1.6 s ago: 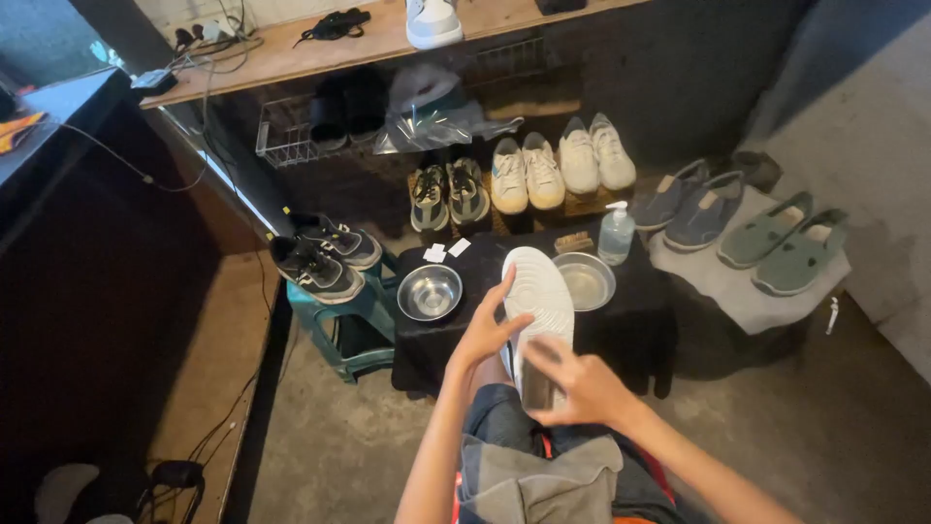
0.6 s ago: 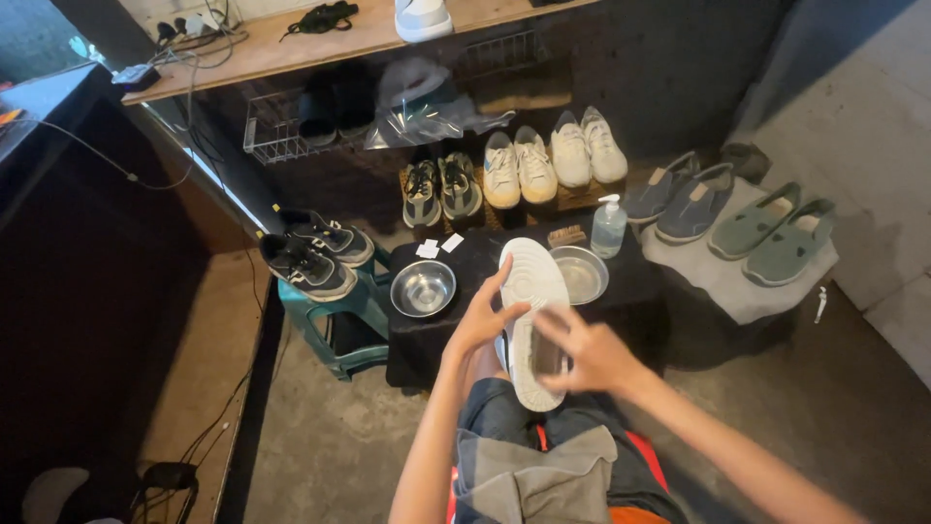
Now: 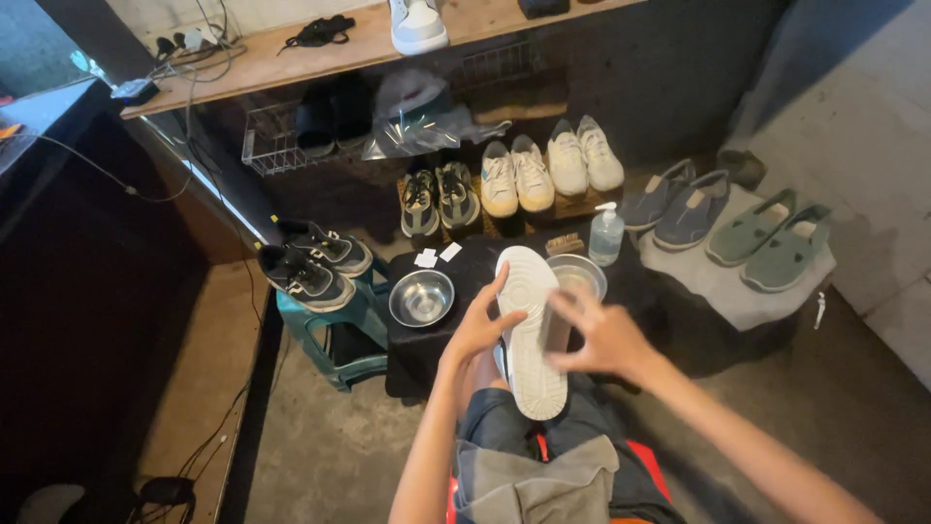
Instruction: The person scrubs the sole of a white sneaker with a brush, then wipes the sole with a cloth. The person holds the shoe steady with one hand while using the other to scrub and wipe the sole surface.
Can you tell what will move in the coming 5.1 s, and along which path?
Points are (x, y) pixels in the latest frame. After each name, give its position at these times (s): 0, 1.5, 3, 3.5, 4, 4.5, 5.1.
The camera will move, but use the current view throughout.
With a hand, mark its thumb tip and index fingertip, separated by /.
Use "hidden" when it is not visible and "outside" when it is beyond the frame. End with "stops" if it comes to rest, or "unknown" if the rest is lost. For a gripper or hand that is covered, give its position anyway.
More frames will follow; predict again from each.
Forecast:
dark scrubbing brush: (559, 326) (554, 377) (547, 348) (535, 395) (539, 354) (535, 385) (549, 365)
right hand: (548, 364)/(543, 296) (559, 416)/(531, 350) (544, 380)/(538, 317) (538, 431)/(520, 365) (533, 395)/(519, 326) (530, 425)/(516, 354) (538, 395)/(540, 328)

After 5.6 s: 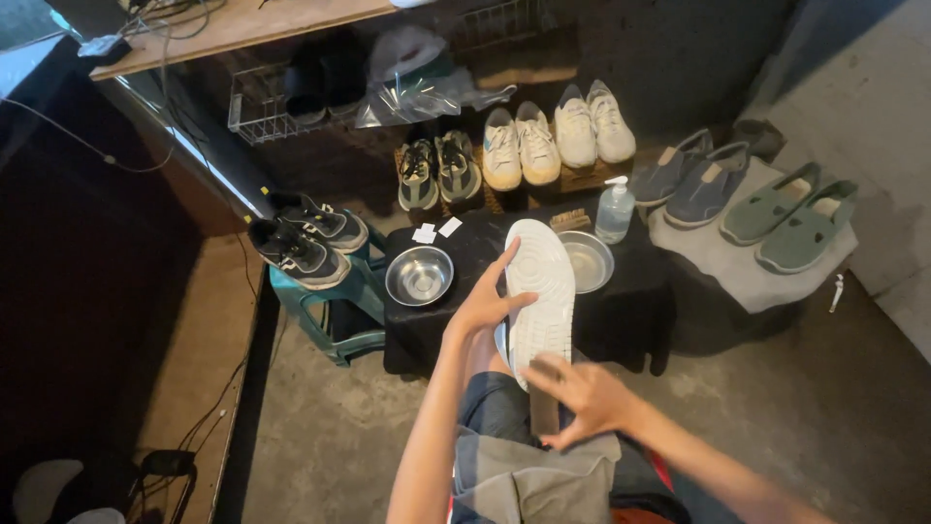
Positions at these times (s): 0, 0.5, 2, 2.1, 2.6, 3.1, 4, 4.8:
dark scrubbing brush: (544, 405) (535, 344) (567, 381) (576, 327) (562, 382) (564, 362) (543, 357) (537, 359)
right hand: (537, 443)/(523, 369) (522, 380)/(521, 306) (567, 416)/(550, 353) (567, 360)/(565, 294) (560, 416)/(548, 346) (566, 403)/(542, 331) (535, 397)/(525, 329) (539, 402)/(516, 336)

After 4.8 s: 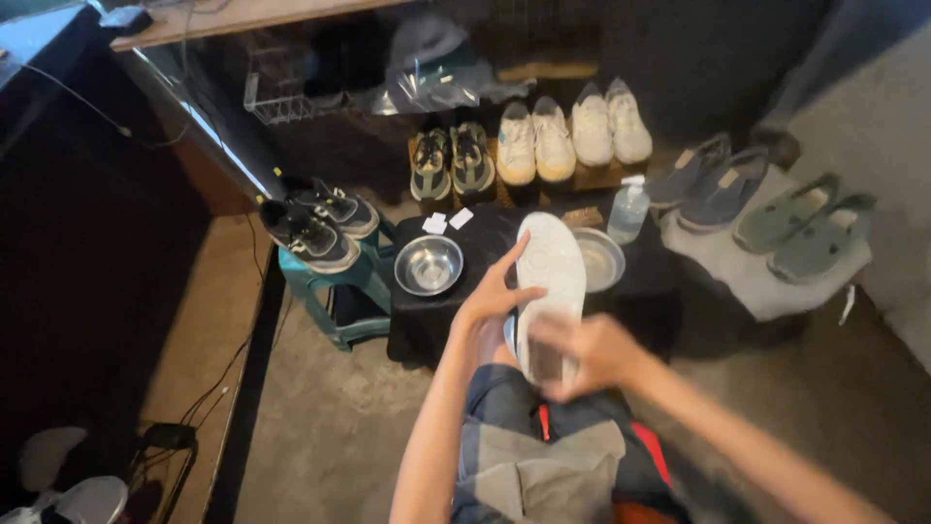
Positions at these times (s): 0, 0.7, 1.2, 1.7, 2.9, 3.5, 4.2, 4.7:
dark scrubbing brush: (545, 354) (569, 356) (562, 391) (564, 348) (640, 239) (596, 261) (612, 228) (622, 224)
left hand: (546, 294)/(526, 230) (544, 289)/(522, 229) (543, 292)/(522, 231) (545, 297)/(523, 231) (549, 311)/(531, 240) (546, 315)/(521, 244) stops
right hand: (544, 396)/(525, 330) (561, 395)/(553, 326) (559, 431)/(546, 358) (559, 392)/(552, 318) (619, 230)/(647, 221) (568, 273)/(603, 250) (589, 223)/(627, 213) (600, 220)/(641, 214)

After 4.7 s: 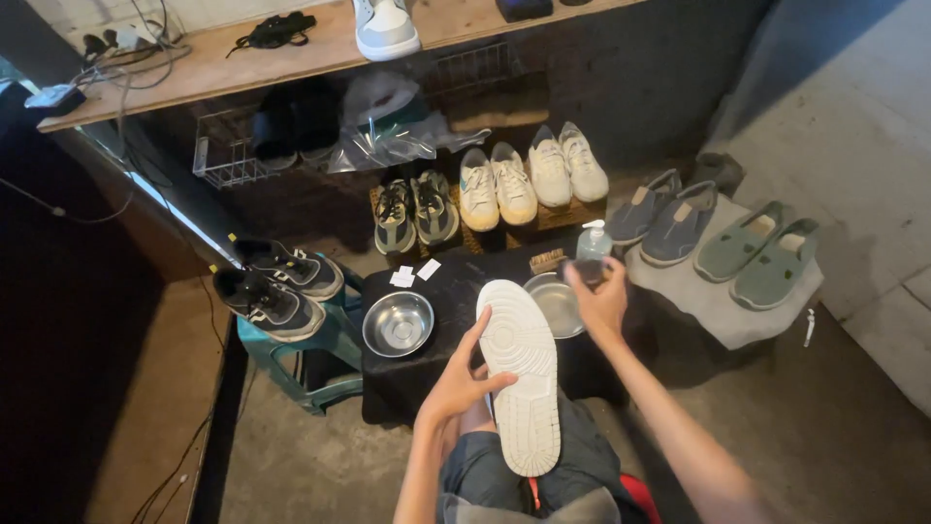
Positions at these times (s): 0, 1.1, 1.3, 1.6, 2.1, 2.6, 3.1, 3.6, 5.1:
white sneaker: (521, 377) (526, 380) (524, 380) (524, 380) (530, 381) (527, 384) (536, 385) (528, 384) (529, 406)
dark scrubbing brush: (586, 271) (550, 324) (538, 360) (543, 369) (546, 311) (571, 381) (551, 295) (541, 377) (547, 355)
left hand: (517, 384)/(485, 308) (524, 386)/(500, 310) (523, 383)/(498, 309) (525, 383)/(501, 306) (531, 386)/(507, 308) (529, 391)/(505, 313) (534, 391)/(513, 311) (526, 387)/(501, 311) (535, 414)/(509, 325)
right hand: (565, 268)/(604, 258) (537, 357)/(550, 291) (535, 399)/(518, 339) (543, 407)/(517, 343) (539, 351)/(525, 277) (579, 408)/(532, 359) (541, 329)/(534, 260) (540, 413)/(512, 351) (517, 365)/(569, 319)

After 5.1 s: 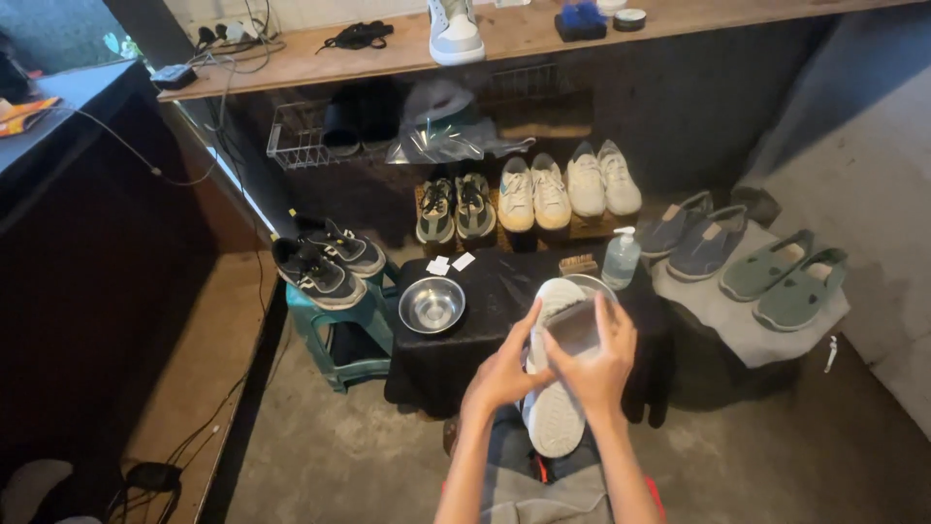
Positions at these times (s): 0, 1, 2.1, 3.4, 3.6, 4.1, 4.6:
dark scrubbing brush: (575, 327) (570, 306) (562, 301) (566, 283) (550, 304) (591, 333) (556, 295)
left hand: (559, 375)/(544, 296) (560, 369)/(540, 292) (562, 368)/(540, 287) (569, 365)/(543, 287) (574, 366)/(542, 299) (555, 358)/(527, 282) (554, 358)/(519, 279)
right hand: (546, 335)/(599, 296) (544, 318)/(586, 270) (543, 330)/(550, 268) (542, 312)/(554, 247) (528, 333)/(536, 268) (569, 352)/(602, 308) (528, 306)/(558, 256)

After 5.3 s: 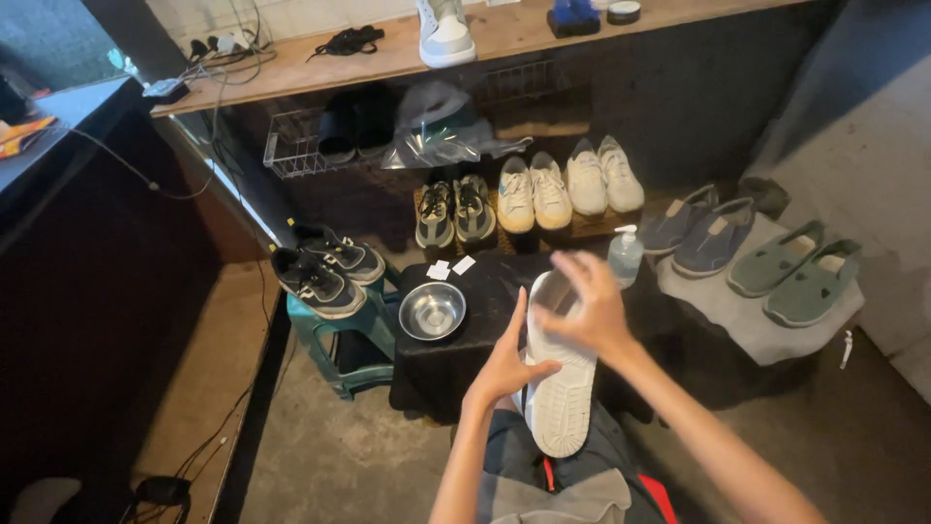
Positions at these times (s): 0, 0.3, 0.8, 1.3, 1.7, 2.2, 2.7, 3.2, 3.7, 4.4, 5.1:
dark scrubbing brush: (554, 295) (563, 271) (550, 335) (555, 276) (561, 261) (577, 386) (557, 386) (566, 334) (580, 299) (568, 300) (569, 318)
left hand: (561, 366)/(520, 284) (557, 367)/(522, 289) (553, 369)/(520, 284) (561, 369)/(522, 289) (561, 368)/(519, 286) (550, 357)/(518, 288) (537, 341)/(524, 295) (539, 345)/(529, 296) (547, 349)/(537, 296) stops
right hand: (526, 311)/(552, 255) (534, 297)/(555, 236) (532, 372)/(532, 309) (535, 301)/(550, 243) (540, 283)/(560, 234) (562, 413)/(571, 357) (535, 418)/(544, 358) (552, 371)/(553, 307) (565, 328)/(578, 267) (548, 331)/(553, 271) (552, 354)/(552, 291)

